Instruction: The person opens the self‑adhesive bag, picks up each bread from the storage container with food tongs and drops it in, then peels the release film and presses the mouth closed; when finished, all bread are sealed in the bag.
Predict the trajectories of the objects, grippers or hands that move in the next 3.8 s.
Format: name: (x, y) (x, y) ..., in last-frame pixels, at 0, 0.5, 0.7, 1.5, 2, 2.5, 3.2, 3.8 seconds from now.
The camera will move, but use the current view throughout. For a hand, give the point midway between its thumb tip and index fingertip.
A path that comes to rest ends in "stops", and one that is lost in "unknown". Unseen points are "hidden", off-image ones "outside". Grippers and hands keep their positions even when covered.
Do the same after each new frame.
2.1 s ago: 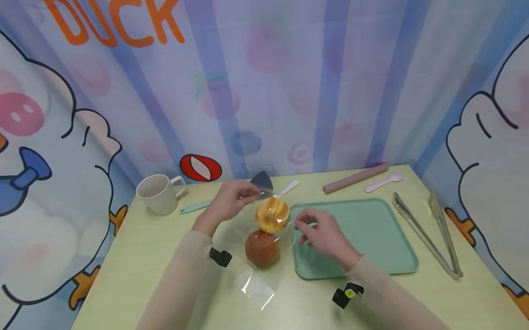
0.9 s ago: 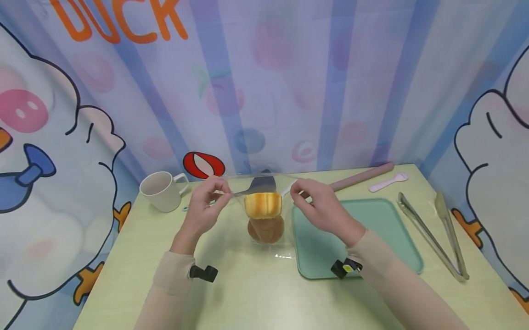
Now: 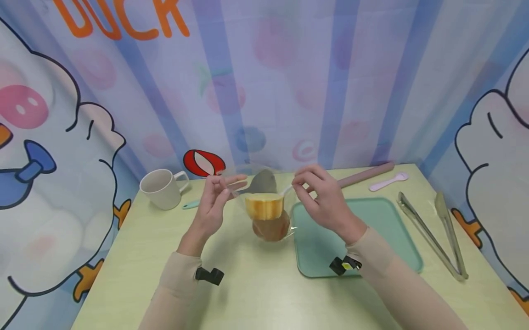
clear self-adhesive bag with two breads: (266, 211) (268, 219) (267, 223) (264, 235) (264, 228) (265, 228) (270, 234) (268, 233)
left hand: (231, 187) (230, 186) (230, 187) (231, 199) (226, 199) (229, 200) (275, 190) (269, 187)
right hand: (290, 185) (291, 184) (289, 186) (282, 195) (284, 183) (278, 189) (271, 190) (272, 191)

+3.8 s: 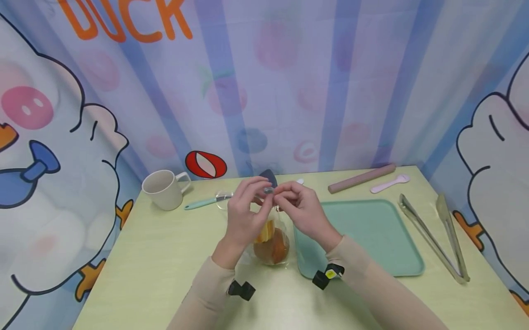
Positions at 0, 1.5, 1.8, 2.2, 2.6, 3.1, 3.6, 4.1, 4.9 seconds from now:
thin clear release film strip: hidden hidden hidden hidden (267, 193) (266, 187) (255, 189) (252, 190) (242, 193)
left hand: (271, 188) (277, 194) (273, 194) (266, 194) (251, 186) (254, 186) (235, 182) (231, 187) (217, 191)
right hand: (273, 192) (271, 194) (270, 195) (269, 196) (274, 192) (277, 190) (280, 190) (281, 188) (283, 187)

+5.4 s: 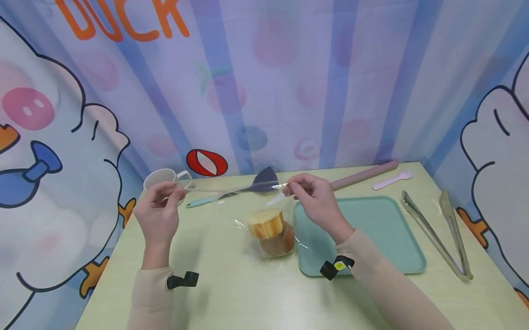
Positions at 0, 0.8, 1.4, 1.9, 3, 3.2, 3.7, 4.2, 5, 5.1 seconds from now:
clear self-adhesive bag with two breads: (269, 225) (270, 222) (269, 222) (269, 222) (269, 222) (266, 219) (257, 227) (255, 226) (268, 226) (268, 225)
thin clear release film strip: (213, 191) (173, 196) (170, 206) (186, 231) (179, 233) stops
left hand: (186, 184) (147, 188) (154, 197) (181, 222) (236, 202) (232, 201) (229, 192) (227, 192) (231, 194) (231, 194)
right hand: (285, 183) (288, 180) (287, 182) (286, 182) (289, 181) (291, 179) (283, 185) (280, 195) (290, 187) (290, 187)

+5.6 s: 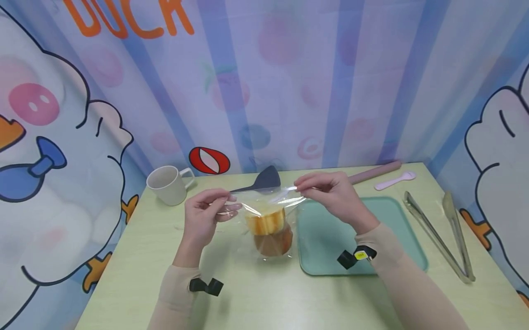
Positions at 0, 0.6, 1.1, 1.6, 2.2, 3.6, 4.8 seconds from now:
clear self-adhesive bag with two breads: (268, 225) (268, 223) (267, 218) (271, 226) (270, 234) (260, 242) (261, 237)
left hand: (232, 193) (230, 193) (235, 197) (243, 193) (249, 197) (237, 195) (243, 198)
right hand: (296, 188) (301, 190) (296, 192) (292, 195) (270, 200) (281, 201) (281, 200)

